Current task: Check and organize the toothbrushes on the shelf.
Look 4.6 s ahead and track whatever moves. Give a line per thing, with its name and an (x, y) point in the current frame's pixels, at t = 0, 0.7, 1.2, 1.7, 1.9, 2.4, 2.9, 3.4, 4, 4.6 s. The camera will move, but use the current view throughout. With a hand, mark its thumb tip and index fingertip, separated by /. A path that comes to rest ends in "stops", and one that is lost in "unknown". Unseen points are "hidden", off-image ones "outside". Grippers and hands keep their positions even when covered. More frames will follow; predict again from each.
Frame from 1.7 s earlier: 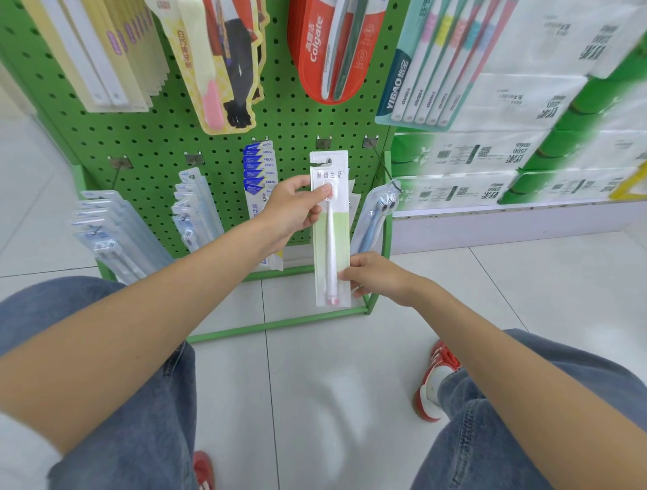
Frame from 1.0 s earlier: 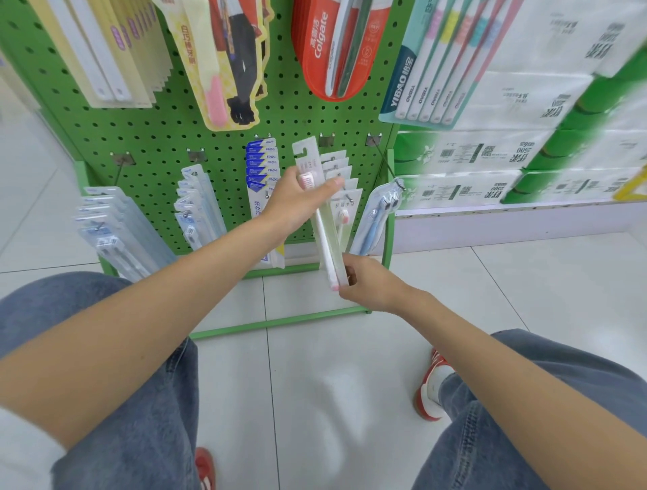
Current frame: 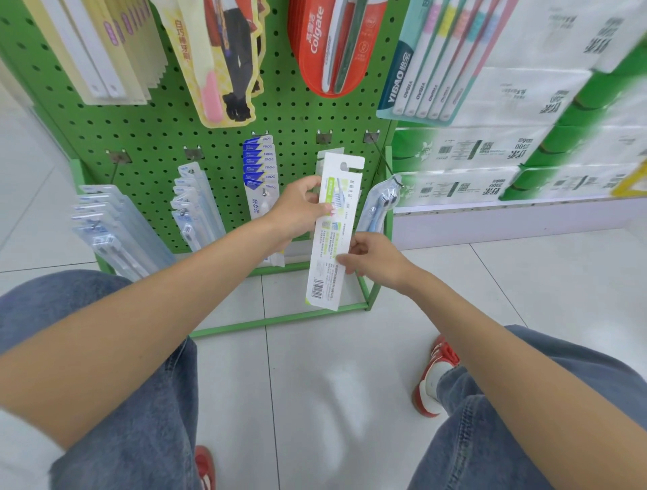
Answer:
pink toothbrush pack: (335, 231) (341, 248) (350, 248) (347, 237) (350, 238) (374, 209) (364, 213) (357, 213) (354, 214) hidden
left hand: (330, 209)/(336, 192) (342, 226)/(348, 207) (356, 237)/(352, 212) (358, 232)/(354, 215) (356, 232)/(352, 213) (324, 203)/(332, 181) (332, 199)/(340, 182) (328, 201)/(332, 184) (328, 205)/(330, 192) (336, 197)/(324, 180)
right hand: (341, 259)/(343, 260) (379, 192)/(374, 208) (343, 207)/(370, 196) (366, 213)/(358, 200) (379, 187)/(373, 186) (399, 158)/(391, 158) (376, 167)/(371, 170) (356, 176)/(352, 175) (350, 179)/(353, 180) (354, 171)/(352, 176)

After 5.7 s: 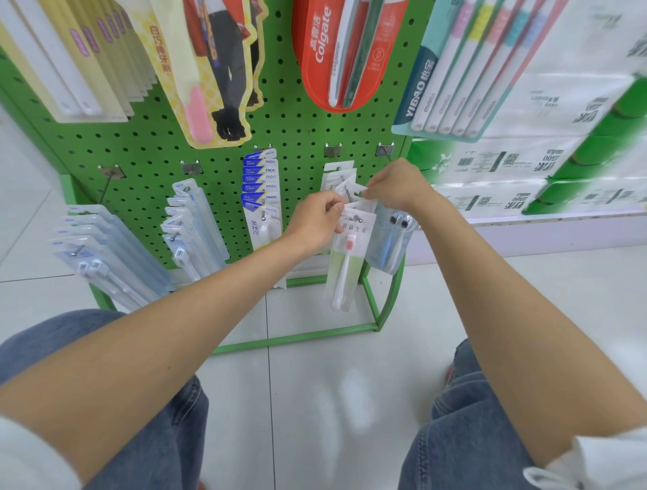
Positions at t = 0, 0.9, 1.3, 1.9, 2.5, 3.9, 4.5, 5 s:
blue toothbrush pack: (356, 202) (377, 236) (380, 240) (375, 270) (334, 281) (315, 248) (323, 249) (328, 258)
left hand: (336, 202)/(347, 207) (343, 208)/(348, 209) (352, 228)/(348, 212) (347, 221)/(334, 198) (332, 244)/(341, 245) (329, 199)/(306, 207) (319, 222)/(327, 197) (322, 222)/(338, 211)
right hand: (372, 193)/(378, 187) (395, 203)/(392, 196) (400, 208)/(397, 195) (395, 223)/(388, 218) (351, 220)/(357, 237) (333, 328)/(334, 322) (324, 332)/(319, 312) (334, 288)/(341, 297)

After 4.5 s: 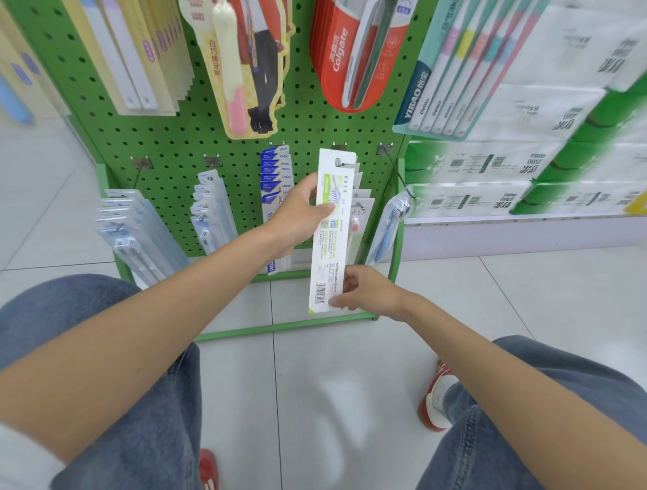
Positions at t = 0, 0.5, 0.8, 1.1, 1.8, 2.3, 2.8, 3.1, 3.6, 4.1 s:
blue toothbrush pack: (332, 231) (336, 239) (338, 250) (343, 255) (356, 247) (350, 246) (381, 230) (390, 214) (377, 207) (362, 196)
left hand: (329, 207)/(337, 186) (332, 208)/(346, 198) (339, 221)/(352, 211) (344, 224)/(357, 215) (347, 212)/(343, 203) (354, 217)/(346, 210) (352, 218)/(347, 201) (353, 213)/(350, 189) (351, 209)/(347, 187) (350, 209)/(345, 185)
right hand: (331, 305)/(326, 289) (341, 266)/(347, 273) (358, 230)/(363, 237) (376, 196)/(372, 218) (354, 223)/(340, 219) (368, 215)/(360, 203) (406, 181)/(396, 184) (421, 167)/(410, 174) (397, 167)/(394, 179) (369, 180)/(364, 180)

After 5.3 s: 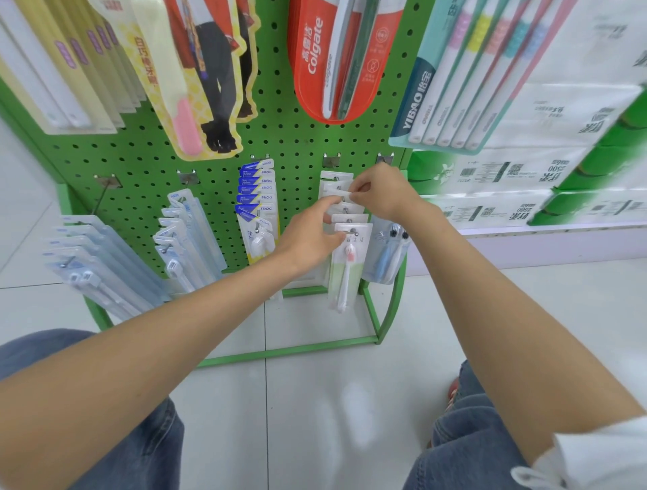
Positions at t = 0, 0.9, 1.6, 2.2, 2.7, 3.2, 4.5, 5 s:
blue toothbrush pack: (342, 194) (373, 244) (371, 277) (337, 283) (336, 281) (331, 266) (322, 259) (330, 292)
left hand: (344, 232)/(340, 197) (348, 233)/(342, 199) (347, 236)/(341, 200) (338, 261)/(351, 247) (338, 242)/(346, 240) (317, 212)/(319, 208) (314, 203)/(330, 197) (334, 241)/(351, 233)
right hand: (355, 193)/(351, 195) (389, 195)/(378, 178) (388, 242)/(381, 241) (374, 235)/(360, 235) (356, 231)/(359, 245) (352, 304)/(353, 311) (322, 337)/(325, 326) (362, 241)/(367, 255)

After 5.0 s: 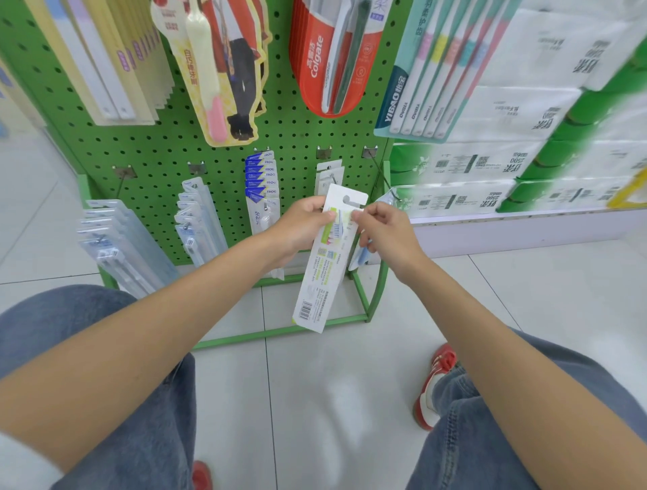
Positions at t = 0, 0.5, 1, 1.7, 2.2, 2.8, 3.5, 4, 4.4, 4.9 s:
blue toothbrush pack: (329, 259) (336, 260) (341, 252) (348, 249) (372, 222) (360, 208) (337, 188) hidden hidden hidden
yellow toothbrush pack: hidden hidden hidden hidden hidden hidden hidden hidden (333, 174) (358, 223)
left hand: (331, 216)/(345, 210) (333, 214)/(338, 204) (350, 218)/(337, 195) (344, 218)/(341, 209) (344, 220)/(336, 188) (341, 215)/(333, 181) stops
right hand: (354, 215)/(359, 226) (350, 212)/(355, 203) (351, 238)/(331, 224) (367, 202)/(360, 207) (398, 179)/(401, 199) (367, 171)/(381, 178) (343, 186)/(342, 181) (338, 173)/(338, 170) (343, 169)/(340, 175) (362, 176)/(356, 166)

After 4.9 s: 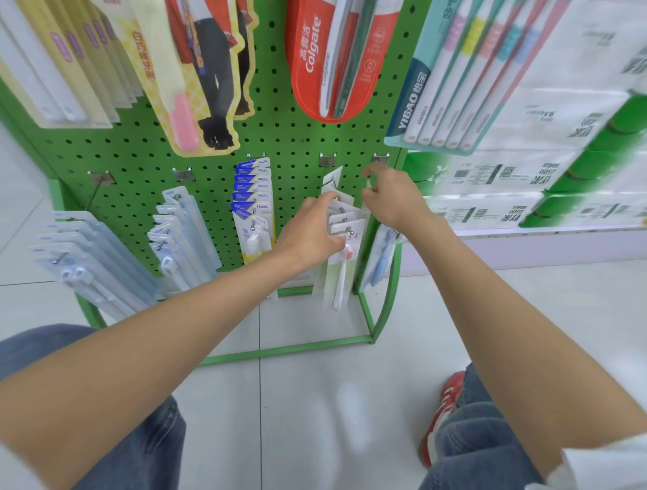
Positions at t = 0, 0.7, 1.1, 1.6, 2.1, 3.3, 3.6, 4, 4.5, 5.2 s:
yellow toothbrush pack: (364, 242) (367, 265) (367, 281) (343, 284) (321, 288) (308, 256) (305, 244) (300, 237) (300, 246) (321, 282)
left hand: (343, 238)/(335, 195) (341, 238)/(336, 195) (349, 249)/(336, 197) (323, 235)/(319, 201) (334, 254)/(342, 249) (291, 187)/(292, 188) (321, 206)/(289, 181) (307, 205)/(286, 172) (292, 194)/(309, 193) (324, 223)/(347, 228)
right hand: (370, 189)/(364, 177) (381, 229)/(375, 228) (381, 239)/(377, 238) (371, 244)/(358, 216) (331, 239)/(341, 249) (305, 347)/(317, 330) (310, 327)/(308, 305) (291, 332)/(301, 266) (299, 329)/(298, 295) (357, 227)/(353, 235)

